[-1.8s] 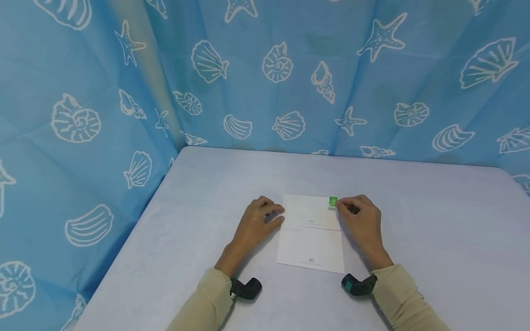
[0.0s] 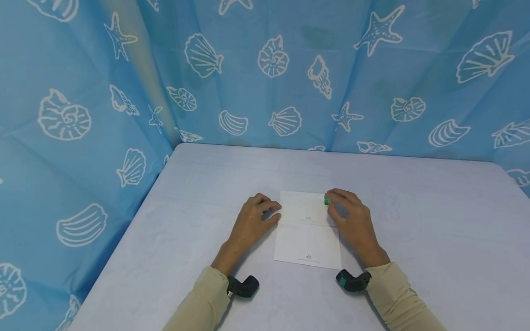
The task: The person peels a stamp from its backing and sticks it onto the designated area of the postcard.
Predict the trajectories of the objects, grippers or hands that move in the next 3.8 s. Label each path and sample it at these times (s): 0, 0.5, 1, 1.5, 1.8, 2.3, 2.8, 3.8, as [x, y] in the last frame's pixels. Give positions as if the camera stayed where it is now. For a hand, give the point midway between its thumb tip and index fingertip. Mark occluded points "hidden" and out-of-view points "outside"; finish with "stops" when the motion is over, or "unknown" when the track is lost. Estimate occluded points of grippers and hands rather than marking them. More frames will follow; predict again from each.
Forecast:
right hand: [330, 198] [331, 199] [330, 203] [337, 195] [332, 200] [332, 203] [341, 207] [362, 213]

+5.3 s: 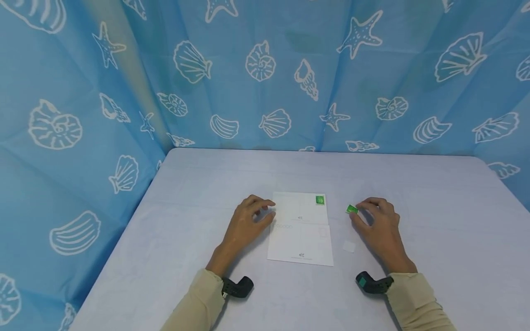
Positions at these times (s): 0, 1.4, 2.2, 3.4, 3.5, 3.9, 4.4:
green postage stamp: [352, 210] [352, 218] [343, 223] [333, 233] [333, 234] [327, 237] [324, 244]
left hand: [278, 208] [278, 215] [284, 221] [298, 232] [299, 232] [303, 234] [312, 240]
right hand: [355, 210] [355, 219] [348, 226] [336, 233] [335, 233] [329, 235] [327, 241]

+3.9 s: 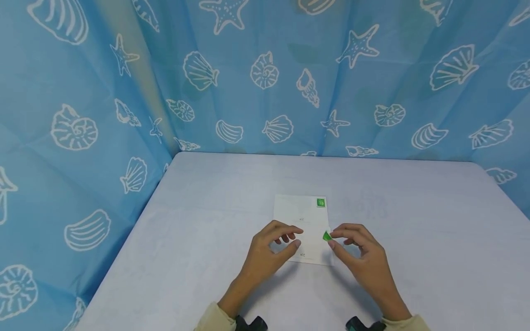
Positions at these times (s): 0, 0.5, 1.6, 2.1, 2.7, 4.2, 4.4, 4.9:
green postage stamp: [327, 236] [324, 242] [309, 243] [312, 246] [313, 247] [302, 235] stops
small white stamp backing paper: hidden [325, 243] [309, 242] [313, 246] hidden [353, 232] [353, 233] [355, 236]
left hand: [304, 233] [312, 238] [306, 237] [311, 241] [314, 244] [302, 234] stops
right hand: [329, 235] [327, 240] [320, 243] [319, 246] [317, 248] [359, 229] [359, 229] [362, 233]

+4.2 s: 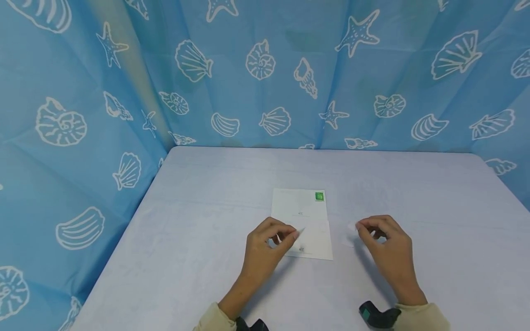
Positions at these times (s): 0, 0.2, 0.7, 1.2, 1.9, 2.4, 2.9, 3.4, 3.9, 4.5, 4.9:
green postage stamp: [301, 231] [300, 230] [300, 231] [301, 231] [307, 238] [307, 238] [319, 237] [325, 232] [328, 229] [329, 227] [327, 225]
left hand: [301, 230] [300, 230] [300, 230] [301, 231] [310, 240] [312, 241] [304, 238] [286, 227] [280, 226] [279, 232] [278, 235]
right hand: [358, 223] [358, 224] [360, 227] [353, 225] [312, 246] [314, 243] [326, 236] [332, 232] [335, 229] [336, 225] [334, 224]

